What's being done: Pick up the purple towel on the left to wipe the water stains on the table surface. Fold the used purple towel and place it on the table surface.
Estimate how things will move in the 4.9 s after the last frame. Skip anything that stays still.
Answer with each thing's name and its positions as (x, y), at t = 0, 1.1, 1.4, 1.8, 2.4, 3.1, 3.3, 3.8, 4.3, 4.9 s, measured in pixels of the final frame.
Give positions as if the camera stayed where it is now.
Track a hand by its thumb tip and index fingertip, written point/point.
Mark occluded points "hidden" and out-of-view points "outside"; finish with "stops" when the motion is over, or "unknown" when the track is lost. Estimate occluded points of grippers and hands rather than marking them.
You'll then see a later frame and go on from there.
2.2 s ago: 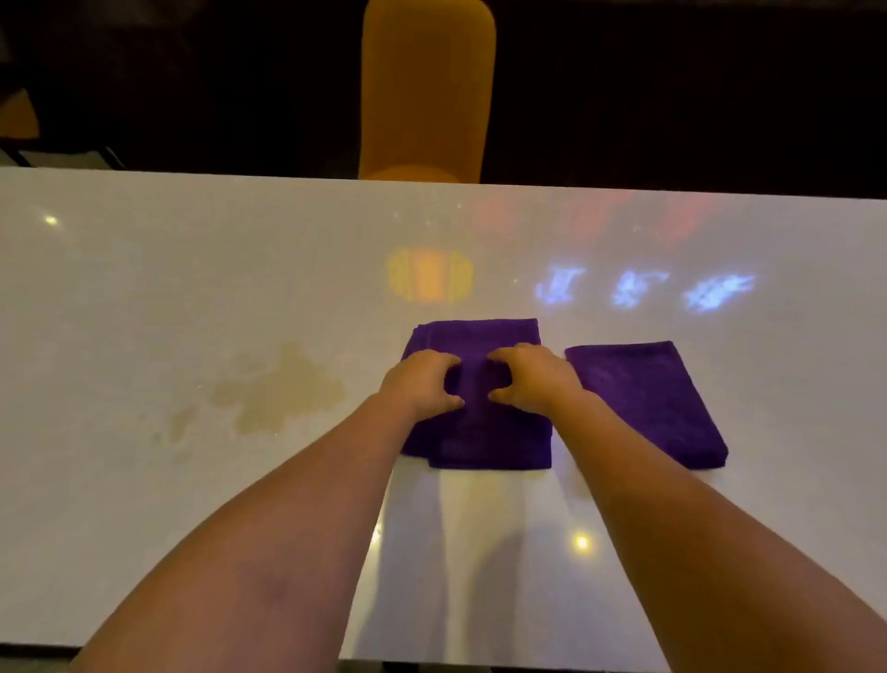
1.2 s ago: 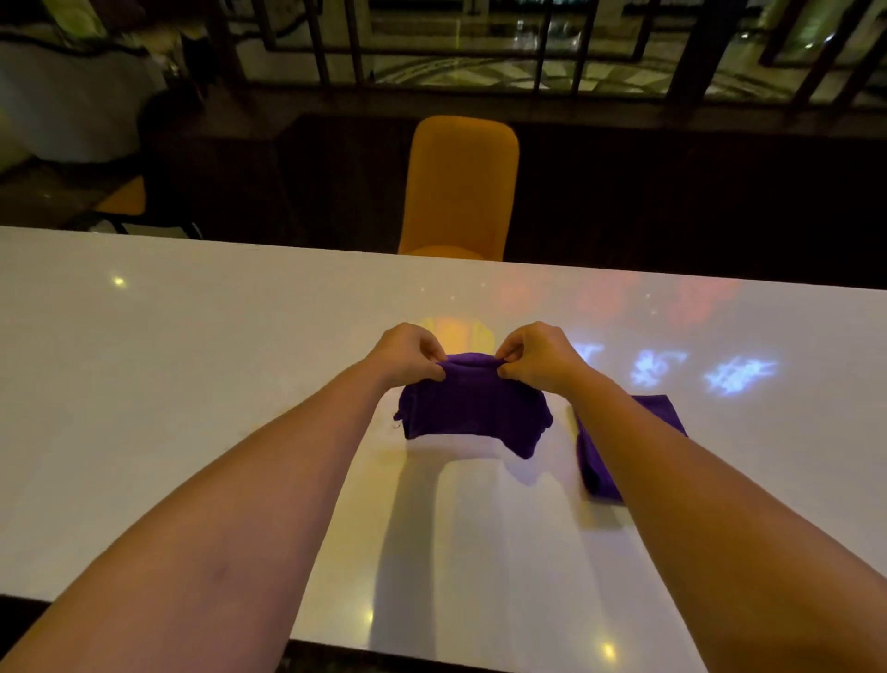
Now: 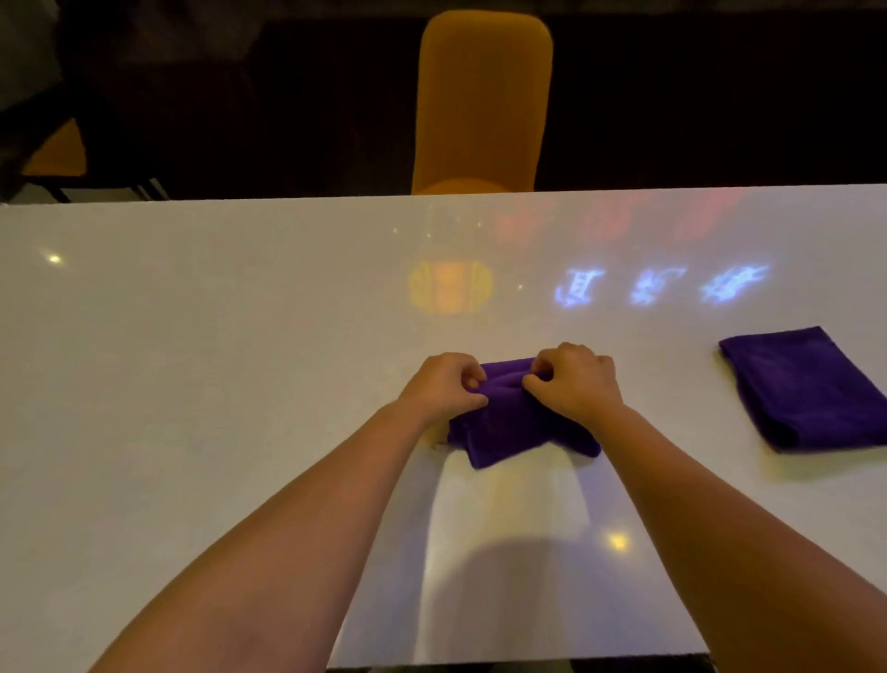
purple towel: (516, 411) (476, 460) (483, 325) (424, 334) (387, 414) (444, 375) (473, 456) (386, 401) (391, 404) (388, 437)
left hand: (484, 398)/(483, 384) (331, 388)/(318, 354) (330, 388)/(320, 355) (310, 386)/(306, 349) (310, 389)/(307, 352) (309, 392)/(305, 354) (310, 392)/(305, 354) (329, 366)/(323, 329) (374, 396)/(377, 362) (363, 415)/(368, 407)
right hand: (527, 374)/(535, 374) (415, 447)/(453, 389) (441, 317)/(470, 289) (382, 329)/(418, 295) (336, 409)/(374, 361) (412, 375)/(448, 337) (410, 445)/(455, 405) (416, 380)/(423, 347) (402, 387)/(412, 359) (409, 411)/(408, 392)

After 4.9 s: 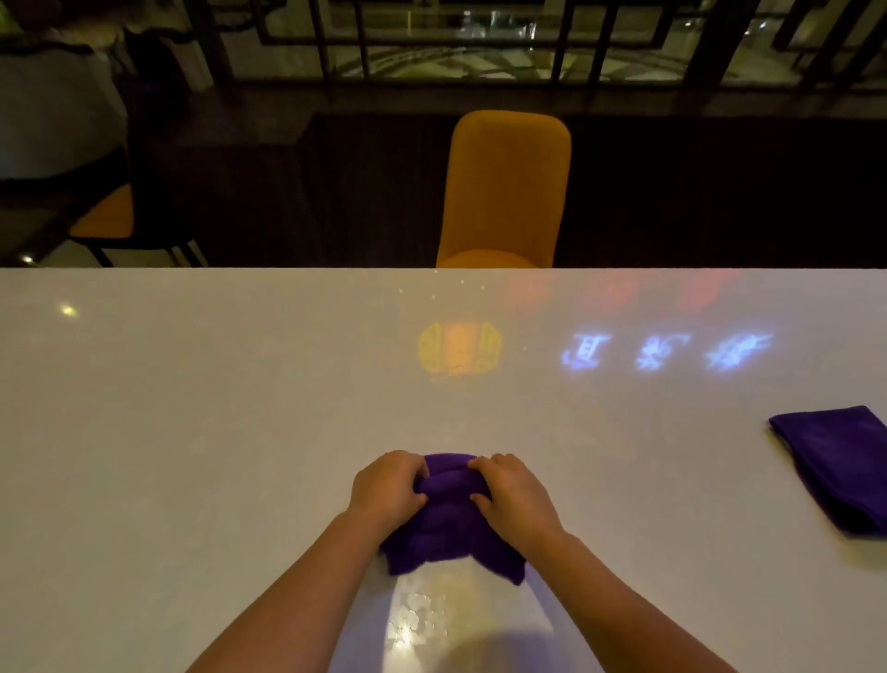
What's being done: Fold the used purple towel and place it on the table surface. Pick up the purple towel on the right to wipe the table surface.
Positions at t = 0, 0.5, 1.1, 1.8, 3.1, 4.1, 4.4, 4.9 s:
purple towel: (452, 513) (511, 361) (790, 236) (728, 425) (709, 481) stops
purple towel: (840, 465) (840, 465) (840, 465) (840, 465) (840, 465) (857, 425) (858, 331) (685, 305)
left hand: (424, 489)/(428, 481) (492, 324)/(494, 311) (815, 168)/(804, 147) (744, 408)/(734, 394) outside/(872, 383) (863, 402)/(858, 391) (871, 305)/(884, 292) (692, 278)/(684, 263)
right hand: (472, 486)/(469, 465) (556, 326)/(557, 311) outside (798, 395)/(782, 378) outside outside outside (748, 272)/(740, 255)

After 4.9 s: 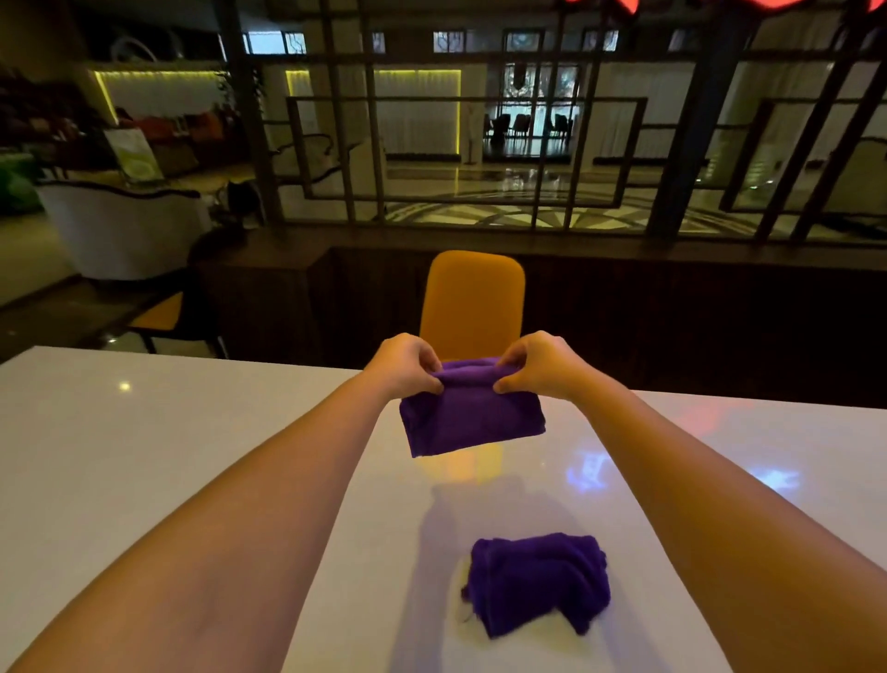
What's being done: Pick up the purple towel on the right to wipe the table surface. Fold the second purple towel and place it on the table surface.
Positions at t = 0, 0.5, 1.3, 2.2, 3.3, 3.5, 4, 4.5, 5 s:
purple towel: (471, 408) (397, 472) (398, 530) (271, 625) (233, 654) (257, 547) (292, 621) (306, 488) (315, 488)
left hand: (443, 386)/(444, 374) (376, 455)/(380, 448) (260, 519)/(264, 488) (242, 530)/(255, 499) (218, 534)/(230, 501) (219, 532)/(227, 496) (215, 534)/(223, 495) (221, 522)/(229, 487) (307, 486)/(315, 458)
right hand: (491, 384)/(494, 372) (423, 456)/(429, 445) (368, 534)/(391, 503) (236, 616)/(288, 571) (175, 658)/(243, 604) (225, 540)/(268, 502) (233, 638)/(292, 583) (291, 481)/(320, 455) (328, 493)/(341, 479)

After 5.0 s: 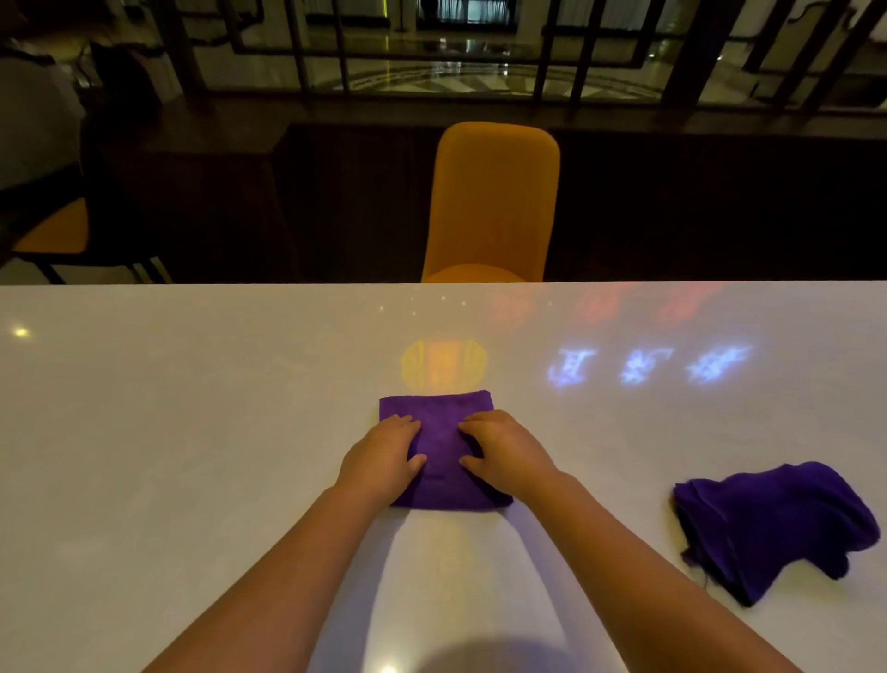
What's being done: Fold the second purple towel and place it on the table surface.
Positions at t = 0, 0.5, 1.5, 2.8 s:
purple towel: (442, 450) (451, 475) outside outside
left hand: (425, 448)/(418, 408) (422, 449)/(424, 439) outside outside
right hand: (458, 452)/(461, 430) (479, 461)/(475, 456) outside outside

